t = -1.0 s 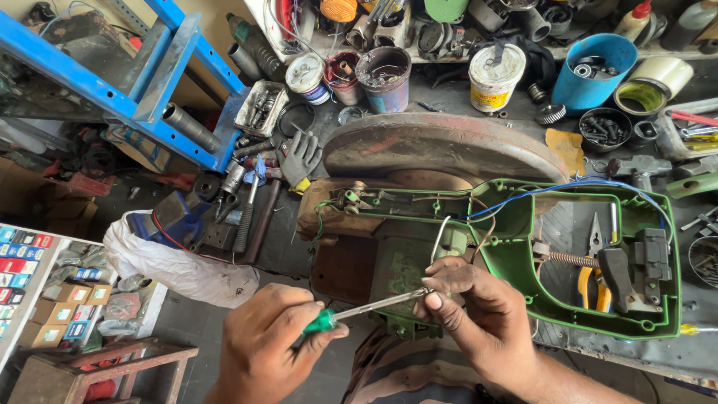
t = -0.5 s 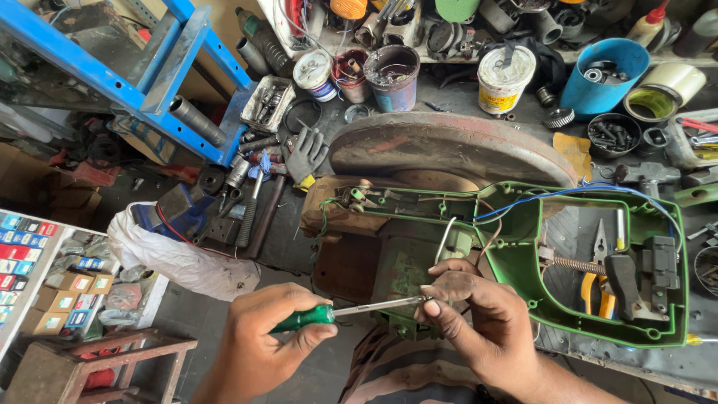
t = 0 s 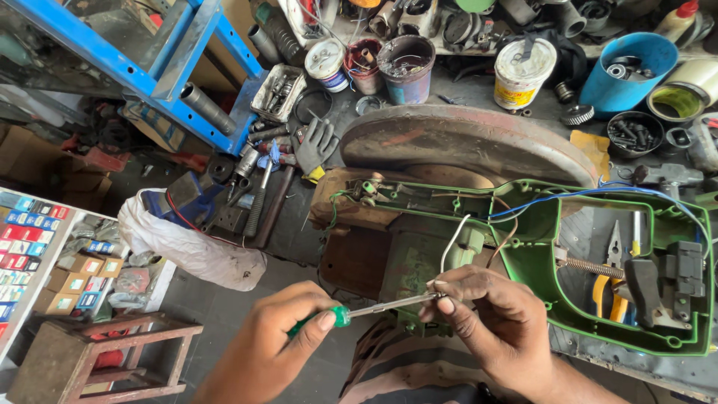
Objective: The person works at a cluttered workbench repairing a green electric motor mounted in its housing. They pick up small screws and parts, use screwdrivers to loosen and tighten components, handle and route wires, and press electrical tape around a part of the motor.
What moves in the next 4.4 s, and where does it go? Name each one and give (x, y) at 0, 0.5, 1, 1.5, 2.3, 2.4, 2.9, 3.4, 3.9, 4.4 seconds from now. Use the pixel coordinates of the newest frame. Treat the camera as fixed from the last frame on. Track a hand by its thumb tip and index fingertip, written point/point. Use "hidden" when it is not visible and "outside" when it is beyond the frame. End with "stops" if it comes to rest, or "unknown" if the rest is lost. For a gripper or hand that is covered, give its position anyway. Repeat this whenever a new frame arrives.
green-handled screwdriver: (350, 314) (345, 331) (349, 334) (349, 340) (365, 323) (364, 318) (359, 319) (364, 312) (367, 311) (373, 303)
white wire with connector: (445, 254) (448, 255) (459, 255) (453, 255) (462, 256) (464, 254) (462, 254) (464, 249) (467, 255) (468, 258)
left hand: (332, 319)/(334, 315) (324, 332)/(331, 353) (346, 346)/(349, 306) (302, 336)/(358, 347) (350, 335)/(366, 341) (351, 336)/(362, 315) (344, 344)/(373, 327) (355, 330)/(364, 294) (362, 329)/(382, 297) (348, 322)/(382, 296)
right hand: (448, 307)/(438, 297) (445, 319)/(442, 312) (452, 323)/(447, 314) (453, 316)/(446, 311) (456, 311)/(455, 311) (457, 307)/(458, 311) (449, 306)/(449, 304) (457, 301)/(452, 300) (458, 302)/(456, 298) (461, 308)/(460, 306)

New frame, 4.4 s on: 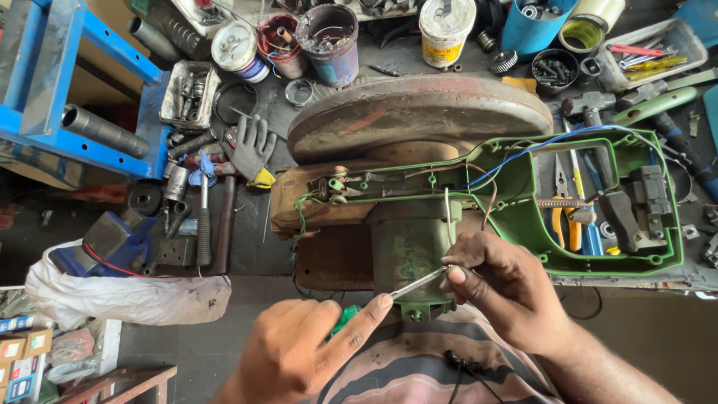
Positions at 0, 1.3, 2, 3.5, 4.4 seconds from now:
green-handled screwdriver: (376, 304) (250, 219) stops
green chop saw with motor: (433, 193) (433, 193) (433, 193) (384, 199) (432, 214)
white wire with connector: (450, 227) (432, 248) (457, 246) (465, 253) (488, 246)
brown wire: (491, 203) (491, 203) (491, 203) (505, 263) (485, 275)
left hand: (351, 330)/(383, 294) (287, 254)/(266, 238) (451, 309)/(452, 297) (473, 282)/(478, 276) outside
right hand: (456, 277)/(454, 276) (435, 302)/(440, 280) (469, 317)/(462, 295) (509, 273)/(504, 262) outside

